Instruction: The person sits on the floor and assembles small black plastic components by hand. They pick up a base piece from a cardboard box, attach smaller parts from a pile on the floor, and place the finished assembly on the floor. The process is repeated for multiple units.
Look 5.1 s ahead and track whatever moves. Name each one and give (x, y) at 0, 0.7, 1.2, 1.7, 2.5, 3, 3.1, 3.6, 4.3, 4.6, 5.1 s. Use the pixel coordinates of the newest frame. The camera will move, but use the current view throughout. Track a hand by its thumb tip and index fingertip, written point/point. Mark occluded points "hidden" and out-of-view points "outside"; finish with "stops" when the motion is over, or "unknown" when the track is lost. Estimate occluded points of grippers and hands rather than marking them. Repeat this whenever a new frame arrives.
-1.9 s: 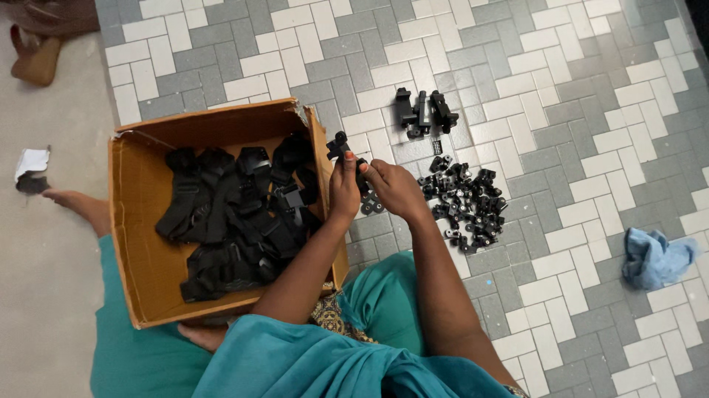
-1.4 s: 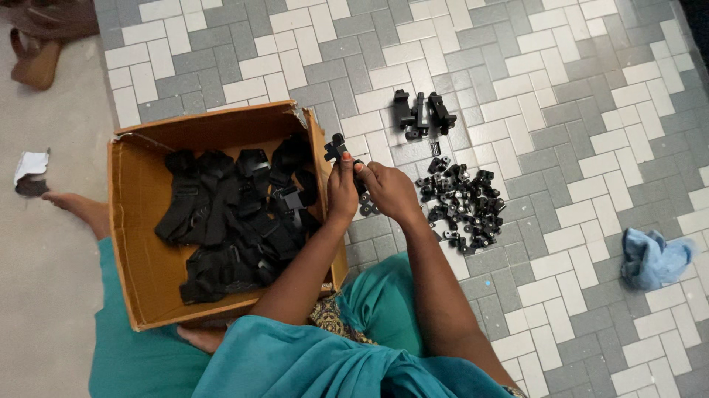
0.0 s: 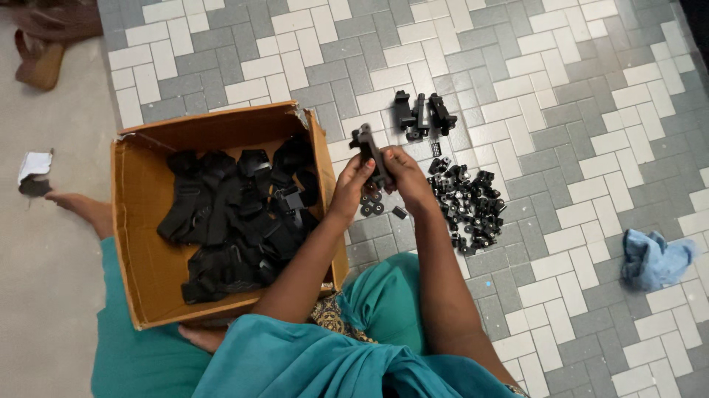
black phone holder clamp: (371, 155) (366, 154) (384, 139) (385, 126) (384, 118) (374, 122) stops
left hand: (368, 163)/(377, 161) (362, 159)/(370, 154) (355, 160)/(358, 156) (357, 162)/(362, 158) (357, 161)/(363, 159) (364, 164)/(363, 157) (364, 165)/(364, 158) (369, 166)/(366, 156) (366, 163)/(364, 152) (366, 182)/(362, 166) (333, 248)/(306, 214)
right hand: (388, 152)/(377, 158) (365, 184)/(376, 151) (376, 153)/(392, 147) (378, 142)/(393, 128) (379, 124)/(393, 123) (364, 135)/(373, 142) (364, 139)/(374, 143) (360, 152)/(367, 136) (360, 145)/(374, 119) (369, 137)/(392, 107) (374, 139)/(406, 111)

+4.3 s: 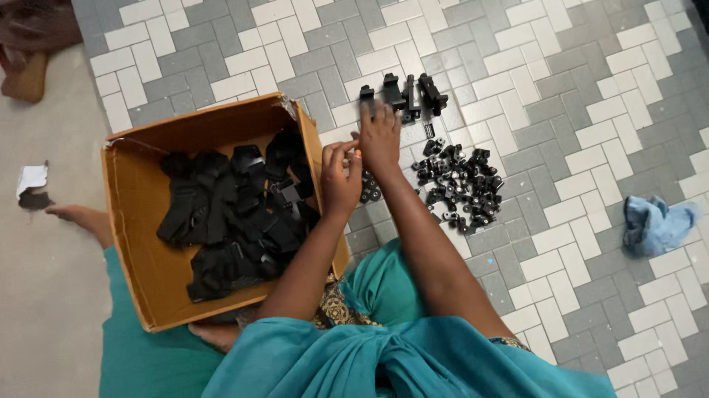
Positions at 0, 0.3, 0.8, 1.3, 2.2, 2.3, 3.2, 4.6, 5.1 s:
cardboard box of black straps: (222, 211) (222, 211) (219, 226) (214, 228) (223, 236) (223, 232) (226, 217) (222, 226) (218, 215)
left hand: (359, 154)/(356, 144) (360, 175)/(354, 159) (334, 242)/(304, 210) (323, 246)/(297, 208) (333, 216)/(314, 203) (334, 213)/(316, 200) (334, 200)/(316, 184) (342, 178)/(331, 161) (345, 181)/(341, 172)
right hand: (353, 134)/(366, 106) (361, 126)/(383, 92) (366, 127)/(397, 96) (358, 140)/(383, 112) (379, 125)/(387, 142) (377, 120)/(385, 134) (374, 143)/(387, 151) (389, 160)/(407, 136) (378, 146)/(387, 128)

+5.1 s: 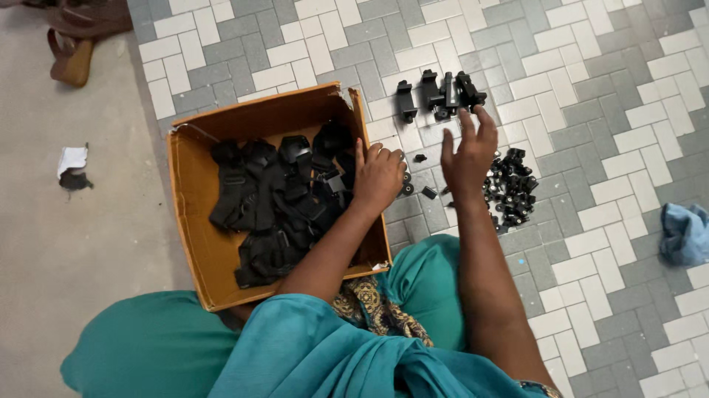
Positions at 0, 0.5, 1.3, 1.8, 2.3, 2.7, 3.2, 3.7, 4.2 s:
cardboard box of black straps: (278, 195) (279, 200) (280, 202) (278, 207) (280, 205) (287, 204) stops
small black screw piece: (420, 158) (420, 158) (420, 158) (420, 158) (420, 158) (420, 158) (420, 158) (436, 159) hidden
left hand: (404, 166)/(399, 156) (406, 168)/(400, 156) (433, 177)/(435, 160) (422, 206)/(408, 207) (419, 208)/(405, 205) (428, 207)/(410, 205) stops
right hand: (447, 130)/(461, 111) (466, 136)/(477, 130) (506, 168)/(525, 160) (482, 156)/(485, 144) (493, 160)/(488, 151) (470, 162)/(467, 155) (459, 161)/(453, 148) (438, 161)/(436, 156) (417, 165)/(414, 164)

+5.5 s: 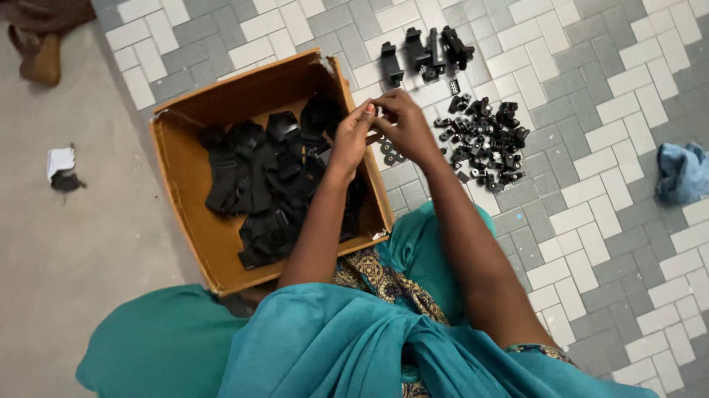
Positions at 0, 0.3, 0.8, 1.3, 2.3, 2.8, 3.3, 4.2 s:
small black screw piece: (378, 109) (336, 142) (333, 134) (318, 139) (317, 140) (329, 140) (327, 139) (324, 143)
round black thumb nut: (373, 112) (330, 145) (317, 144) (307, 145) (306, 145) (316, 142) stops
left hand: (370, 111)/(376, 101) (330, 135)/(338, 128) (323, 149)/(321, 134) (319, 143)/(324, 130) (320, 144)/(323, 129) (325, 145)/(327, 131) stops
right hand: (374, 119)/(373, 102) (343, 147)/(331, 132) (346, 137)/(342, 126) (334, 142)/(331, 135) (334, 141)/(332, 135) (338, 121)/(345, 143) (332, 132)/(342, 145) (330, 149)/(328, 135)

